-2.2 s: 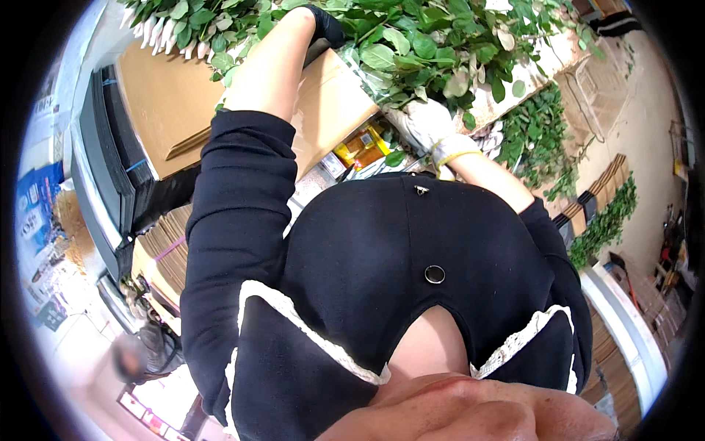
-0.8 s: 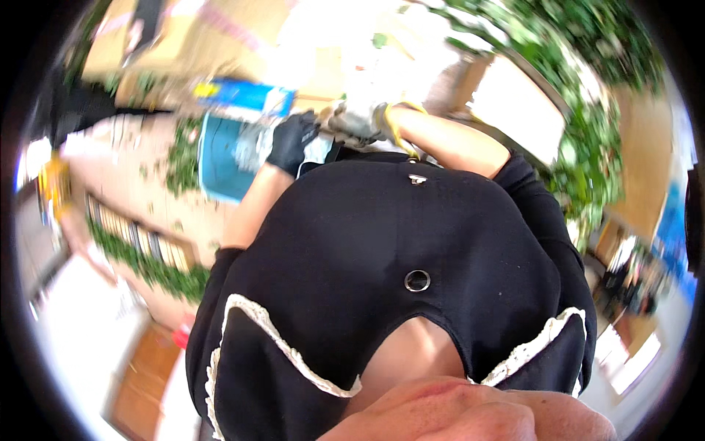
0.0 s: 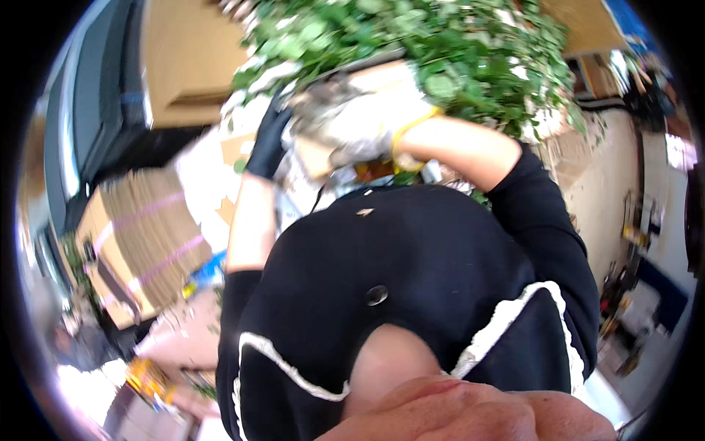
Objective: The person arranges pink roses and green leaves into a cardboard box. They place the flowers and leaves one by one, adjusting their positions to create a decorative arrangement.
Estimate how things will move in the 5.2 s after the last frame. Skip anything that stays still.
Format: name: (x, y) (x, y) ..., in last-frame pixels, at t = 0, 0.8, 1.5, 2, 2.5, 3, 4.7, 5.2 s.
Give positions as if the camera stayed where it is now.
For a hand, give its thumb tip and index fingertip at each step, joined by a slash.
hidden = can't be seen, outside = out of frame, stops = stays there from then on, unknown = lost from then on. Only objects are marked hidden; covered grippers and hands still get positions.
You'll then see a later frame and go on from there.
rose bouquet wrapped in brown cardboard: (369, 97) (475, 91) (568, 307) (455, 407) (333, 431) (283, 414) hidden hidden
left hand: (288, 112)/(282, 93) (361, 59)/(403, 72) (575, 306)/(594, 286) (480, 393)/(488, 396) (361, 420)/(352, 433) (306, 403)/(301, 411) (327, 322)/(331, 314) (270, 289)/(266, 282)
right hand: (328, 156)/(304, 139) (593, 112)/(601, 93) (571, 307)/(579, 288) (451, 416)/(462, 408) (327, 435)/(333, 431) (267, 415)/(270, 409) (330, 396)/(331, 395) (403, 352)/(406, 348)

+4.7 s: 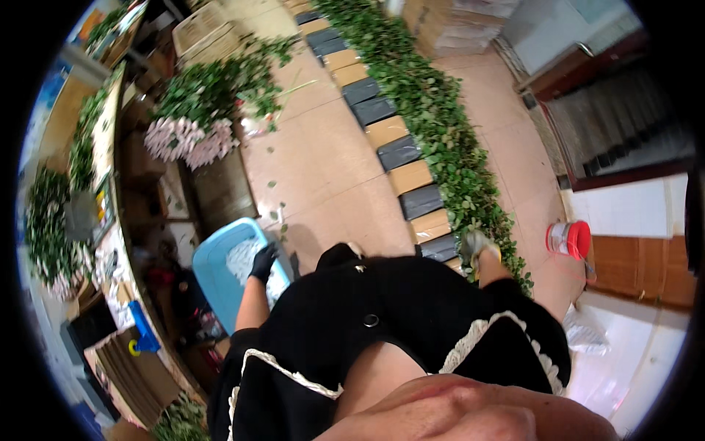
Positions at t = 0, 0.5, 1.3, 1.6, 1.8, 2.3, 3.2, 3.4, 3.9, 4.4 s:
dark gray corrugated wrapping sheet: hidden hidden hidden hidden (58, 331) (76, 366) (73, 217) (96, 229) (105, 218) (103, 210)
small brown cardboard insert: hidden (132, 306) (141, 303) (135, 300) (128, 306) (136, 297) (70, 212) (95, 218) (93, 203) (94, 225)
left hand: (273, 248)/(274, 242) (259, 308)/(260, 310) (136, 288)/(137, 305) (134, 290)/(134, 299) (129, 301)/(131, 306) (138, 284)/(134, 298) (73, 220)/(77, 217) (100, 216)/(104, 214) (114, 229)/(104, 230) (109, 237)/(110, 232)
right hand: (474, 254)/(475, 251) (330, 140)/(332, 137) (110, 187)/(112, 190) (79, 219)/(81, 222) (60, 269)/(61, 275) (101, 389)/(99, 395) (54, 161)/(57, 168) (82, 194)/(86, 196) (91, 193)/(97, 187) (93, 215)/(98, 209)

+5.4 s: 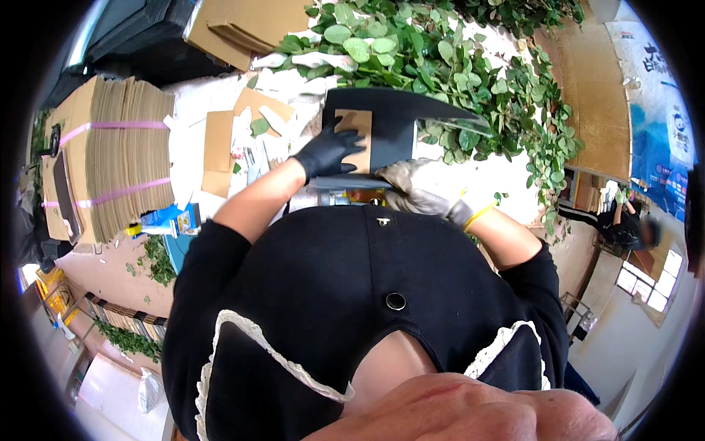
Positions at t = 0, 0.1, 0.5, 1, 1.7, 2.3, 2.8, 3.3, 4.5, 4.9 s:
dark gray corrugated wrapping sheet: (380, 138) (378, 137) (386, 113) stops
small bunch of pink roses with leafy stems: hidden hidden (378, 46) (397, 63) (453, 15) (422, 25) (624, 81) (633, 149) (448, 150) (452, 134)
white mesh bud sleeve: hidden hidden hidden hidden hidden hidden hidden hidden (375, 148) (355, 169)
white mesh bud sleeve: hidden hidden hidden hidden hidden hidden hidden hidden (385, 185) (404, 173)
left hand: (347, 169)/(364, 149) (334, 146)/(337, 143) (346, 74)/(355, 59) (317, 112)/(321, 82) (363, 4)/outside (317, 10)/outside (345, 92)/(352, 79) (294, 17)/(303, 26) (303, 201)/(322, 172) (292, 188)/(303, 169)
right hand: (392, 199)/(382, 174) (398, 178)/(392, 145) (393, 77)/(390, 52) (378, 83)/(379, 74) (467, 14)/outside outside (633, 75)/(638, 67) (664, 139)/(671, 136) (427, 153)/(416, 119) (429, 137)/(426, 105)

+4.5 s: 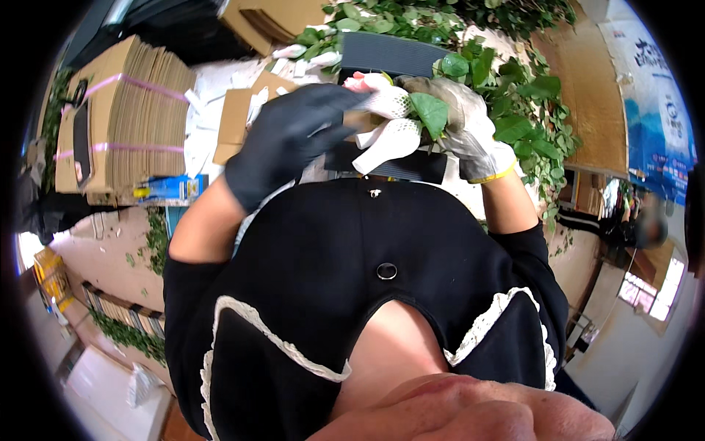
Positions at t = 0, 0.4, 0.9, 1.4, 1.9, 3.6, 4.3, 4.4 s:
small bunch of pink roses with leafy stems: (446, 108) (449, 96) (465, 74) (459, 77) (460, 127) (405, 132) (389, 140) (387, 140)
white mesh bud sleeve: (382, 101) (365, 102) hidden hidden hidden hidden hidden hidden
white mesh bud sleeve: (390, 143) (407, 135) (418, 89) (402, 104) hidden hidden hidden hidden
left hand: (316, 140)/(336, 112) (309, 119)/(322, 98) (317, 112)/(314, 90) (342, 137)/(337, 120) (343, 136)/(352, 127) (352, 152)/(361, 135) (350, 142)/(359, 123) (350, 140)/(359, 123)
right hand: (428, 117)/(417, 83) (430, 103)/(426, 74) (431, 83)/(437, 49) (439, 87)/(441, 52) (446, 125)/(448, 115) (417, 125)/(419, 110) (374, 115)/(363, 105) (379, 117)/(368, 105)

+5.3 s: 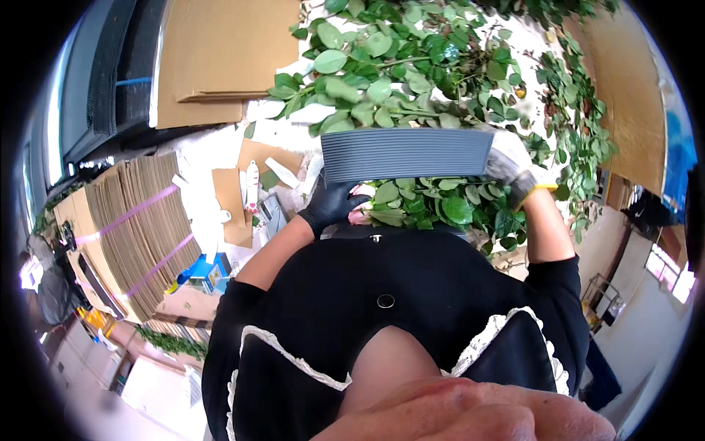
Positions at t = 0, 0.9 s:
left hand: (367, 199)/(365, 181) (356, 193)/(361, 166)
right hand: (464, 149)/(468, 140) (486, 84)/(482, 73)

